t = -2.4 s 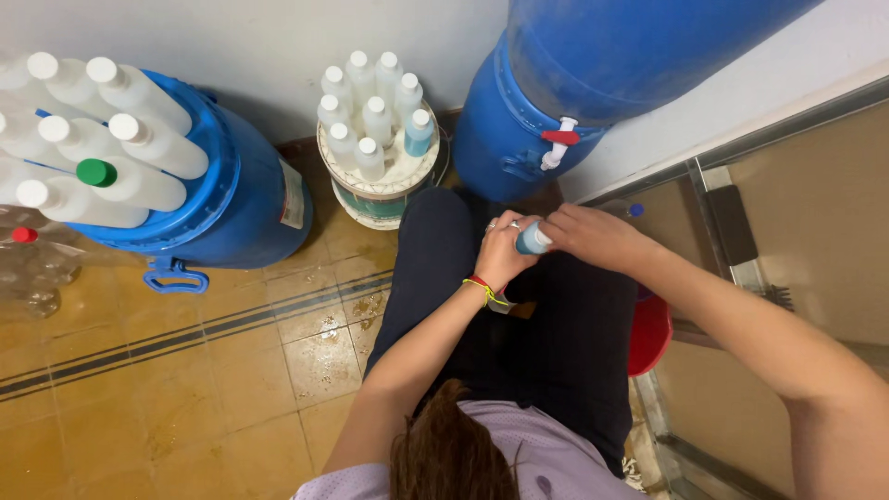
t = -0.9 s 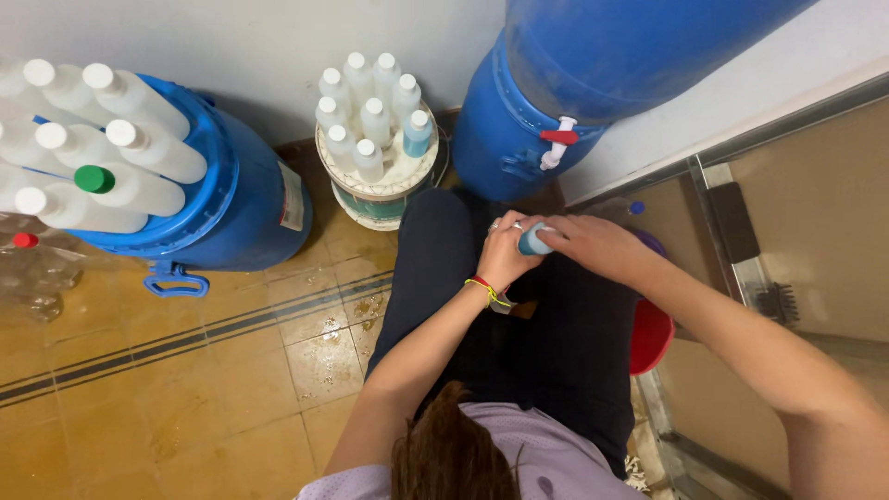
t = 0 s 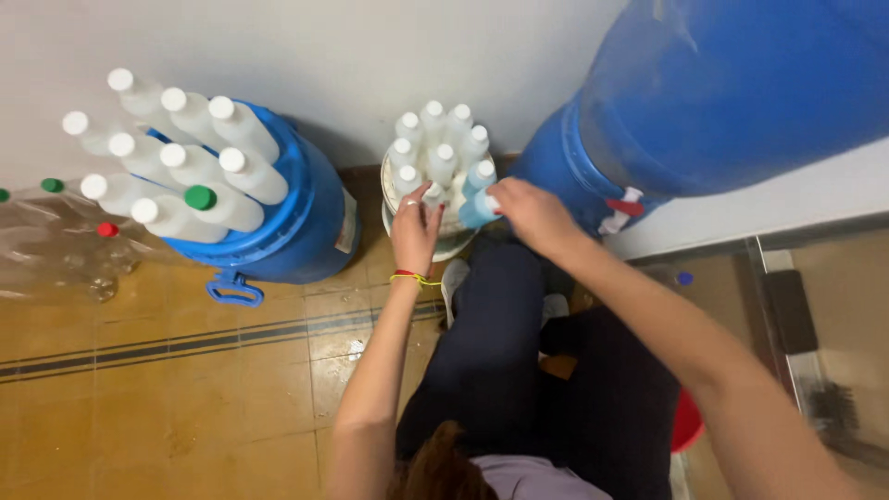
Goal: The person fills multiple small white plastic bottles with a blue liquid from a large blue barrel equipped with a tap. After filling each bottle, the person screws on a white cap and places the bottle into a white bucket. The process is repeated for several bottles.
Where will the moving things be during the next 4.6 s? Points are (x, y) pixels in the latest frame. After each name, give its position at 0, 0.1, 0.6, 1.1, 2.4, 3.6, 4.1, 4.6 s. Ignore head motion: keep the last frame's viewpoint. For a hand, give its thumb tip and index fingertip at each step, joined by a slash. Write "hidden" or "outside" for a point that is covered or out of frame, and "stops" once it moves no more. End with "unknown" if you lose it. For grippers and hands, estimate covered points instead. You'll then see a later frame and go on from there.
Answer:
small white plastic bottle: (478, 210) (469, 211) (459, 199) (455, 196) (463, 193) stops
small white plastic bottle: (435, 197) (435, 197) (435, 207) (420, 224) (617, 322) (572, 246) (586, 239) (587, 236)
white bottle cap: (492, 201) (488, 200) (472, 192) (458, 185) (465, 182) stops
white bottle cap: (433, 190) (433, 190) (439, 200) (423, 217) (620, 307) hidden hidden hidden
left hand: (444, 206)/(434, 181) (442, 207)/(428, 179) (442, 209)/(435, 190) (430, 224)/(419, 203) (609, 335)/(640, 292) (581, 266)/(563, 237) (598, 256)/(576, 234) (598, 252)/(578, 226)
right hand: (495, 206)/(490, 190) (481, 206)/(478, 194) (465, 195)/(466, 188) (467, 194)/(464, 183) (587, 328)/(620, 299) (636, 238)/(655, 196) (628, 208)/(619, 203) (628, 211)/(621, 205)

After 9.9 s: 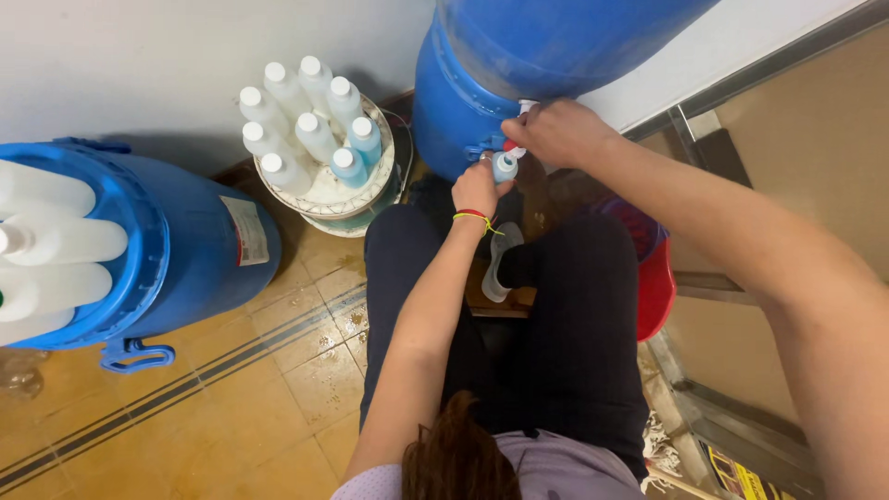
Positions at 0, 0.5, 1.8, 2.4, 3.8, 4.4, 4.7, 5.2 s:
small white plastic bottle: (503, 168) (504, 167) (507, 166) (504, 169) (518, 225) (526, 227) (533, 222) (541, 221)
white bottle cap: hidden hidden hidden hidden (501, 235) (543, 222) (556, 217) (584, 216)
red tap handle: (511, 142) (509, 136) (509, 125) (508, 128) (521, 123) stops
left hand: (513, 183)/(490, 167) (513, 182)/(492, 163) (515, 182)/(492, 157) (514, 184)/(491, 165) (516, 252)/(497, 201) (537, 228)/(514, 212) (541, 226)/(529, 205) (573, 229)/(566, 164)
right hand: (524, 137)/(525, 123) (521, 136)/(527, 127) (519, 135)/(531, 124) (514, 138)/(529, 131) (511, 249)/(529, 205) (511, 242)/(526, 206) (520, 239)/(533, 205) (520, 239)/(542, 203)

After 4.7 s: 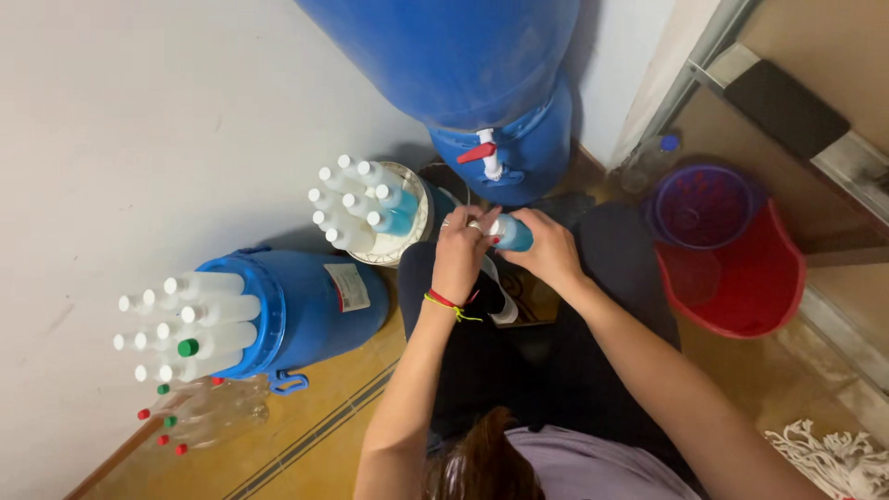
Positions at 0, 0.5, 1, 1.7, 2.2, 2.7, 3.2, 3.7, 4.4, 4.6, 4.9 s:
small white plastic bottle: (511, 233) (507, 232) (510, 230) (336, 257) (368, 253) (373, 242) stops
small white plastic bottle: (349, 239) (349, 239) (349, 239) (349, 239) (349, 239) (349, 239) (339, 240) (344, 246) (448, 249) (497, 240) (530, 250)
white bottle cap: (493, 228) (496, 223) (496, 226) (316, 253) (353, 249) (356, 245) (358, 241) stops
white bottle cap: (332, 235) (332, 235) (332, 235) (332, 235) (332, 235) (332, 235) (326, 234) (356, 238) (429, 246) (491, 229) (528, 241)
left hand: (502, 236)/(489, 221) (516, 234)/(488, 182) (508, 236)/(495, 215) (332, 259)/(314, 242) (366, 254)/(351, 241) (366, 245)/(354, 233) (358, 246)/(349, 226) (343, 258)/(334, 239) (436, 253)/(432, 231) (496, 248)/(467, 205) (545, 270)/(522, 232)
right hand: (504, 251)/(508, 219) (498, 251)/(510, 215) (502, 247)/(513, 213) (501, 227)/(511, 190) (499, 231)/(502, 204) (499, 235)/(499, 209) (501, 232)/(497, 208) (503, 231)/(501, 210) (448, 282)/(441, 227) (501, 254)/(504, 221) (531, 237)/(539, 226)

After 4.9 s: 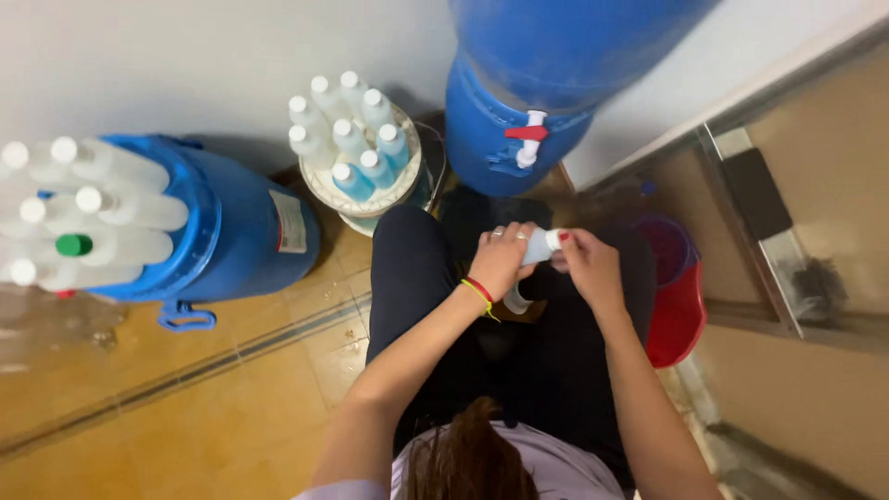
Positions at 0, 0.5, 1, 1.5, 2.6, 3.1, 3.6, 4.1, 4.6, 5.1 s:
small white plastic bottle: (538, 246) (524, 256) (558, 265) (516, 206) (522, 175) stops
white bottle cap: (557, 239) (542, 256) (580, 267) hidden hidden hidden hidden hidden hidden hidden
red tap handle: (526, 132) (526, 132) (526, 132) (529, 136) (532, 132) hidden hidden hidden hidden (529, 159)
left hand: (539, 269)/(529, 225) (538, 274)/(529, 233) (561, 278)/(554, 236) (520, 225)/(518, 194) (521, 187)/(520, 166) (523, 193)/(516, 164) stops
right hand: (553, 235)/(557, 226) (550, 251)/(545, 231) (630, 204)/(589, 201) (544, 162)/(543, 117) (562, 137)/(538, 138) (561, 138)/(541, 142) (548, 138)/(540, 143) stops

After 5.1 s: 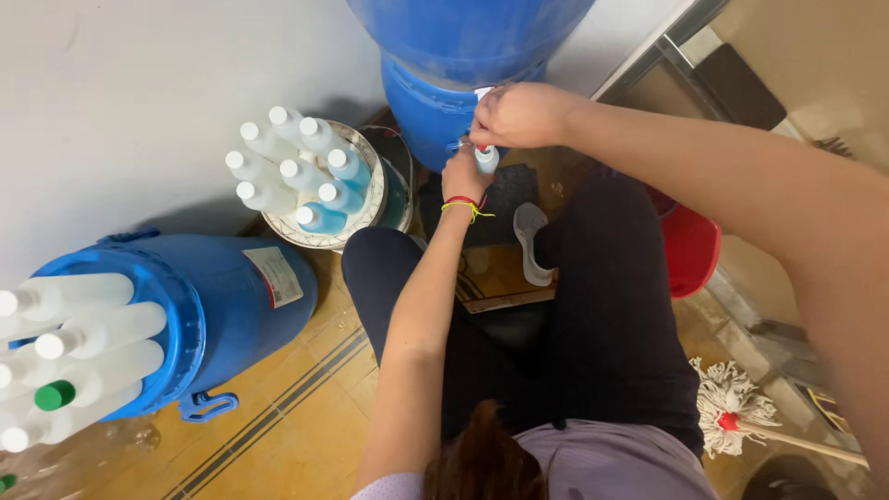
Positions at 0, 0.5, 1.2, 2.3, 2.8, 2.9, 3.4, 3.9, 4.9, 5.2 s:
small white plastic bottle: (486, 158) (487, 157) (487, 157) (487, 158) (486, 157) (486, 157) (487, 156) (490, 155) (487, 176) (489, 202)
white bottle cap: hidden hidden hidden hidden hidden hidden hidden hidden (586, 203) (535, 214)
red tap handle: (482, 144) (480, 142) (478, 141) (476, 141) (474, 142) (474, 142) (472, 137) (468, 123) (483, 133) (483, 133)
left hand: (494, 177)/(472, 145) (493, 175)/(475, 156) (492, 176)/(474, 155) (493, 176)/(475, 156) (492, 174)/(474, 156) (492, 174)/(475, 156) (492, 176)/(476, 147) (494, 175)/(479, 144) (494, 190)/(477, 161) (495, 219)/(476, 188)
right hand: (500, 117)/(489, 120) (501, 113)/(491, 118) (495, 126)/(487, 126) (500, 121)/(488, 121) (498, 128)/(490, 128) (492, 131)/(484, 130) (488, 129)/(489, 125) (490, 125)/(486, 114) (576, 215)/(573, 184) (531, 224)/(525, 200)

